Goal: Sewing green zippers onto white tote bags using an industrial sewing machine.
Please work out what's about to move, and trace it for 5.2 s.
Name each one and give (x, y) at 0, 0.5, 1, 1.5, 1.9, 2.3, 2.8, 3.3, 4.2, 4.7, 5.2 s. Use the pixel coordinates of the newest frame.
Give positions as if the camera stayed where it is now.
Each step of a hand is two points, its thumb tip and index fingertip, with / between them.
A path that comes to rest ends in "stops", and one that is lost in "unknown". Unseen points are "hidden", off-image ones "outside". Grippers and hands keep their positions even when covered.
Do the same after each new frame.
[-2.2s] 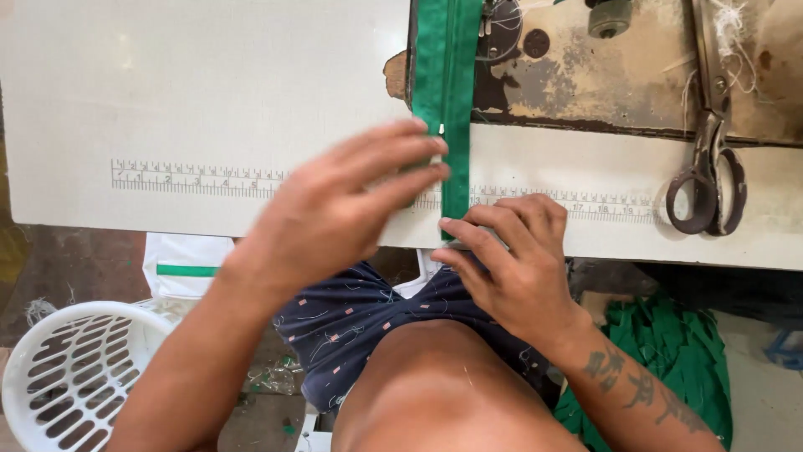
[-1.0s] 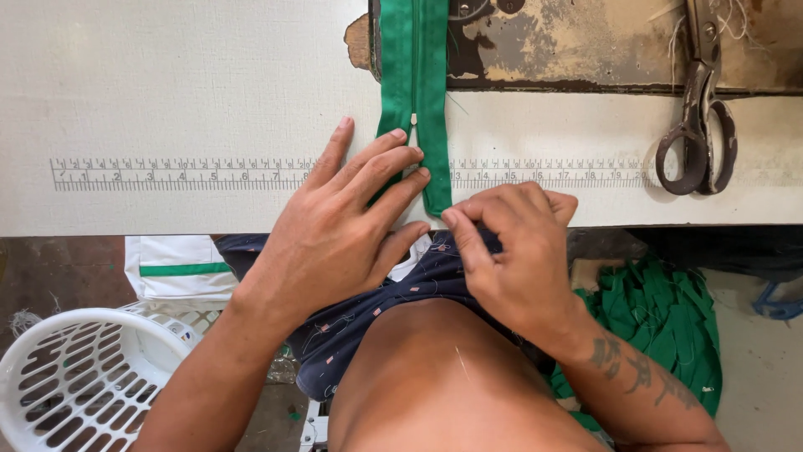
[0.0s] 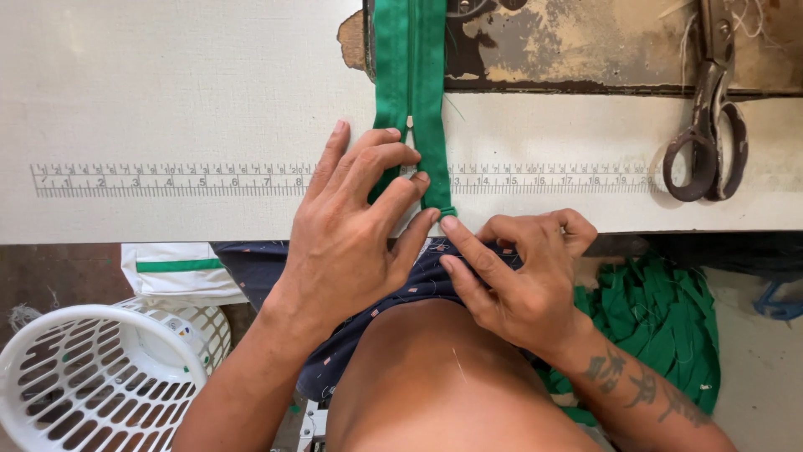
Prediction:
green fabric-edged zipper: (410, 80) (411, 80) (411, 85) (409, 86) outside outside outside outside outside outside outside
left hand: (434, 204)/(420, 192) (347, 200)/(371, 187) (409, 250)/(437, 219) (413, 248)/(436, 216) (428, 198)/(433, 131) (429, 59)/outside (425, 25)/outside (427, 14)/outside (437, 26)/outside (433, 28)/outside (428, 25)/outside
right hand: (449, 254)/(447, 222) (449, 254)/(443, 223) (450, 257)/(447, 227) (453, 254)/(448, 222) (434, 183)/(441, 138) (454, 84)/(462, 2) (448, 85)/outside (433, 91)/outside outside outside outside

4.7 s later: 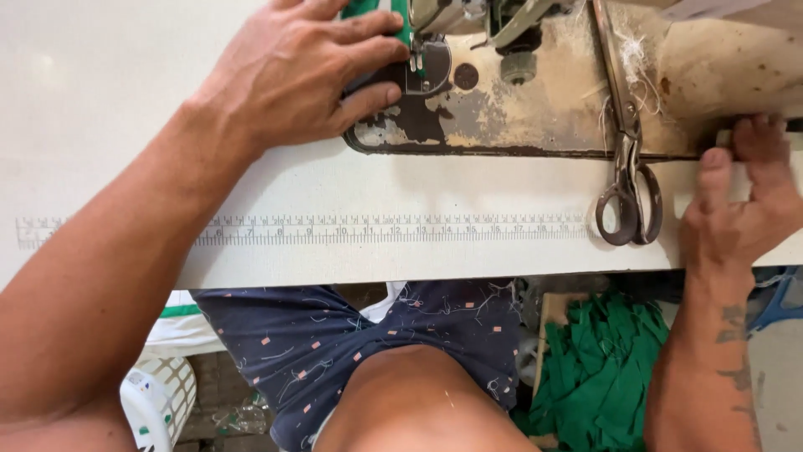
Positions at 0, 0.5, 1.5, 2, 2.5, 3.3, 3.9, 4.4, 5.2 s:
green fabric-edged zipper: (383, 10) outside outside outside outside (140, 83) (152, 99) (153, 88) (140, 92)
large metal tailor's scissors: (625, 126) (625, 126) (625, 126) (625, 126) (625, 126) (521, 277) (536, 296) (469, 290) (452, 265)
left hand: (404, 96)/(411, 45) (399, 93)/(410, 42) outside/(388, 9) (418, 15)/outside outside (294, 207)/(299, 188) (308, 200)/(304, 182) (323, 205)/(218, 95) (326, 205)/(162, 80)
right hand: (715, 153)/(739, 124) (706, 159)/(798, 114) unknown

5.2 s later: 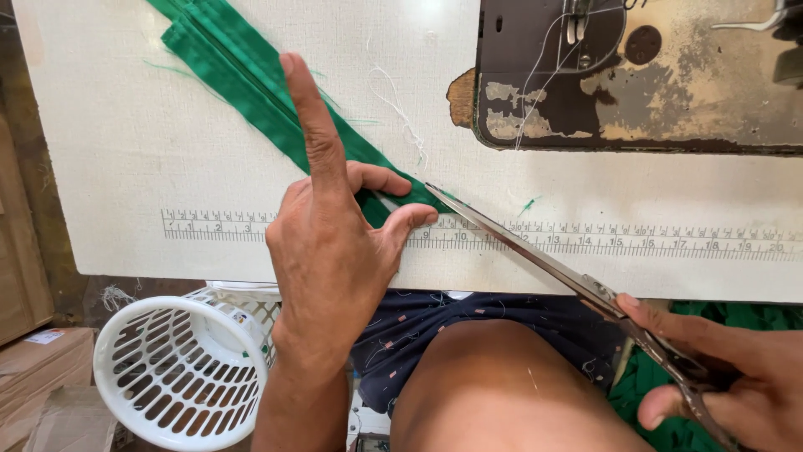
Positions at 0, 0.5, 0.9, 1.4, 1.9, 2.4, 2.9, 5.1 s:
green fabric-edged zipper: (266, 94) (267, 109) (250, 110) (257, 120) (268, 127) (321, 130) (330, 184) (299, 243)
large metal tailor's scissors: (602, 301) (595, 302) (593, 298) (580, 298) (692, 280) outside (694, 334) (757, 249)
left hand: (443, 208)/(292, 83) (443, 211)/(283, 79) (441, 209)/(266, 89) (440, 212)/(259, 100) (427, 230)/(301, 111) (470, 262)/(449, 151) (450, 312)/(440, 221) (390, 260)/(252, 199)
right hand: (632, 404)/(621, 297) (617, 396)/(609, 284) (622, 390)/(605, 283) (598, 392)/(594, 281) (687, 383)/(704, 274) outside (699, 408)/(680, 319) (784, 265)/(746, 305)

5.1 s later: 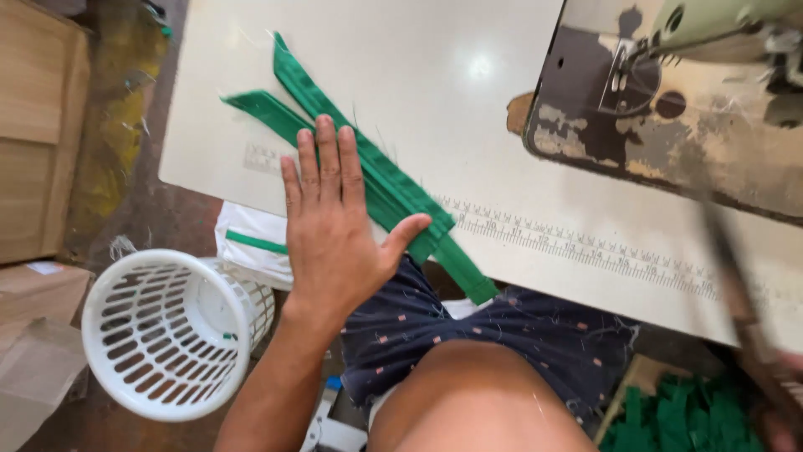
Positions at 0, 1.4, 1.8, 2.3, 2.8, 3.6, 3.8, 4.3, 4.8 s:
green fabric-edged zipper: (366, 180) (387, 179) (397, 182) (397, 179) (391, 179) (372, 159) (381, 156) (401, 177) (421, 209)
large metal tailor's scissors: (747, 326) (578, 325) (592, 326) (614, 323) (538, 266) outside outside (662, 351) (579, 335)
left hand: (433, 218)/(345, 131) (493, 255)/(376, 155) (500, 256)/(377, 155) (498, 258)/(376, 153) (494, 255)/(369, 148) (370, 197)/(396, 118) (348, 231)/(388, 170) (462, 219)/(370, 124) (479, 254)/(391, 167)
right hand: (770, 350)/(730, 382) (615, 383)/(597, 321) (625, 378)/(609, 319) (671, 395)/(627, 329) (563, 345)/(563, 277) outside outside (693, 439)/(678, 354) (606, 416)/(585, 330)

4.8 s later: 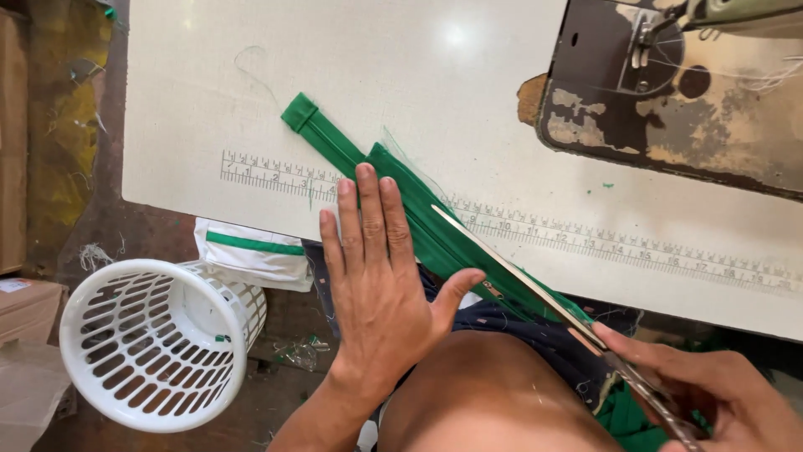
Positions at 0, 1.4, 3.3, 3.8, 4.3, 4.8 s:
green fabric-edged zipper: (424, 226) (411, 214) hidden hidden hidden outside
large metal tailor's scissors: (590, 336) (525, 279) hidden hidden hidden hidden
white tote bag with green handles: hidden hidden outside outside hidden (318, 399)
left hand: (489, 270)/(388, 183) (485, 271)/(381, 180) (15, 391)/outside outside unknown
right hand: (624, 421)/(595, 329) (537, 371)/(530, 273) unknown

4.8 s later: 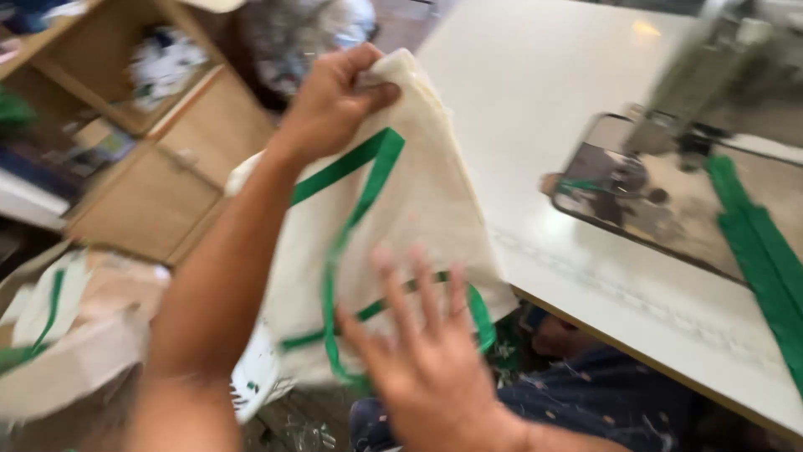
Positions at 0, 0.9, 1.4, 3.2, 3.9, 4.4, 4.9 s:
large metal tailor's scissors: hidden outside hidden outside outside (630, 413) outside
white tote bag with green handles: (376, 239) (428, 191) (418, 201) (425, 233) (426, 239) (400, 162) hidden
left hand: (398, 92)/(383, 91) (500, 211)/(493, 130) (490, 225)/(475, 142) (502, 285)/(456, 185) (500, 277)/(455, 191) (455, 163)/(436, 100) unknown

